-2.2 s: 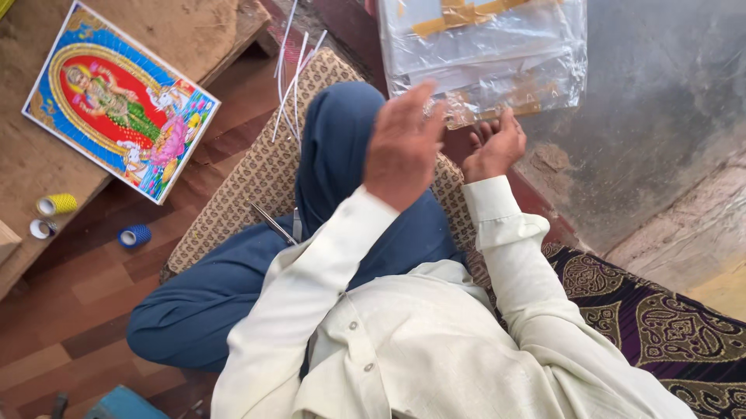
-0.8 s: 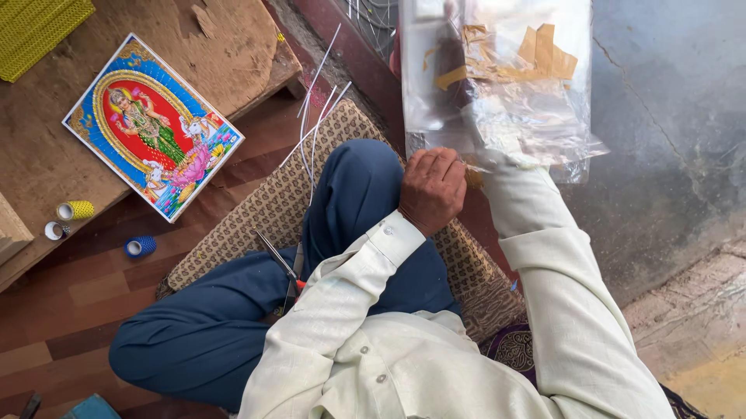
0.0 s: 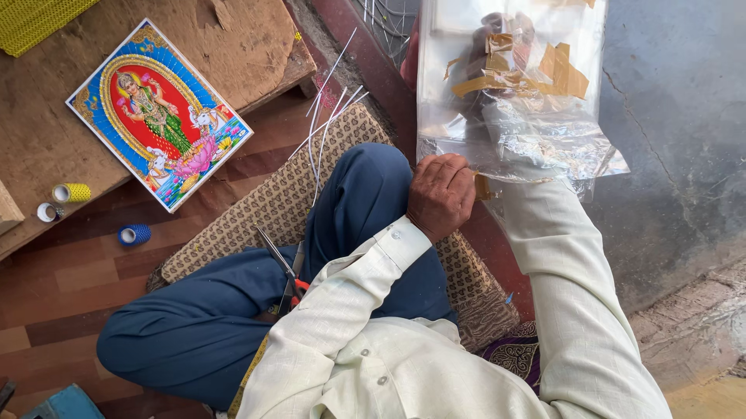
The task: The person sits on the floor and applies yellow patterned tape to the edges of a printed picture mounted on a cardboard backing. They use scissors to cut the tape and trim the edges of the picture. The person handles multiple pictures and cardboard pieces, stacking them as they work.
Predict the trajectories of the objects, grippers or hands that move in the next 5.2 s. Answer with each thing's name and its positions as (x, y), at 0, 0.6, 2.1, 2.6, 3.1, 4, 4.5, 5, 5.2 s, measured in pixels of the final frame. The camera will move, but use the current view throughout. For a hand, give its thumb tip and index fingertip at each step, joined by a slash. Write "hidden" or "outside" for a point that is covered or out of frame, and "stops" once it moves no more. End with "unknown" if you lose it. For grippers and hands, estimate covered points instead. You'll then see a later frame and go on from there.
colorful goddess picture on cardboard: (159, 115) (159, 115) (169, 107) (175, 113) (194, 116) (211, 120) (205, 114) stops
taped plastic bag of clear sheets: (513, 81) (497, 77) (436, 120) stops
clear plastic sheet: (511, 76) (512, 170) hidden (190, 108) (206, 111) (220, 115) (215, 109) stops
left hand: (471, 178)/(468, 172) (467, 164)/(438, 128) (208, 162)/(159, 158) (228, 177)/(184, 157) (235, 182)/(200, 164) (234, 177)/(190, 162) (232, 178)/(202, 166) (233, 179)/(199, 167) (227, 181)/(190, 166)
right hand: (490, 38)/(495, 18) (563, 192)/(548, 183) unknown

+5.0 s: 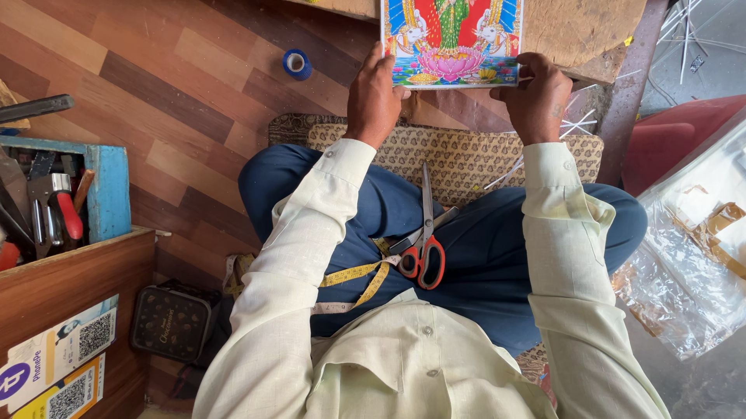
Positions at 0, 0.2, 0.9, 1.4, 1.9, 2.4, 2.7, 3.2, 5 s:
left hand: (405, 90)/(392, 54) (404, 89)/(391, 47) (401, 91)/(388, 54) (398, 92)/(390, 56) (397, 90)/(387, 50) (400, 90)/(391, 55) (401, 88)/(394, 58) (403, 87)/(394, 57) (409, 71)/(414, 77)
right hand: (493, 94)/(517, 62) (492, 92)/(516, 61) (491, 91)/(514, 60) (513, 88)/(523, 56) stops

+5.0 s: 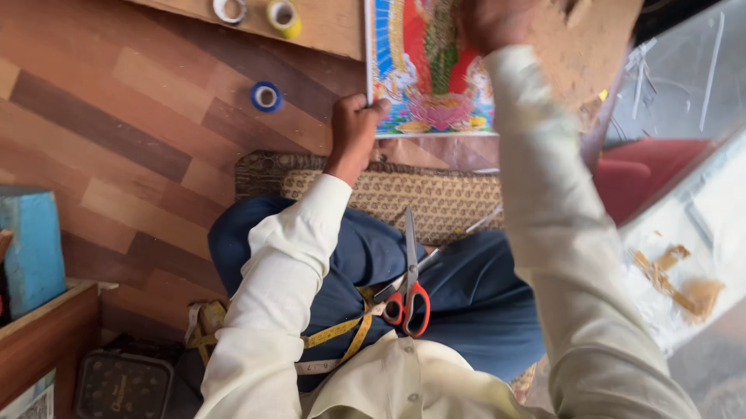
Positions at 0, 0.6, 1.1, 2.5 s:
left hand: (388, 100)/(392, 104) (386, 88)/(390, 92) (376, 79)/(377, 86) (306, 19)/(281, 2)

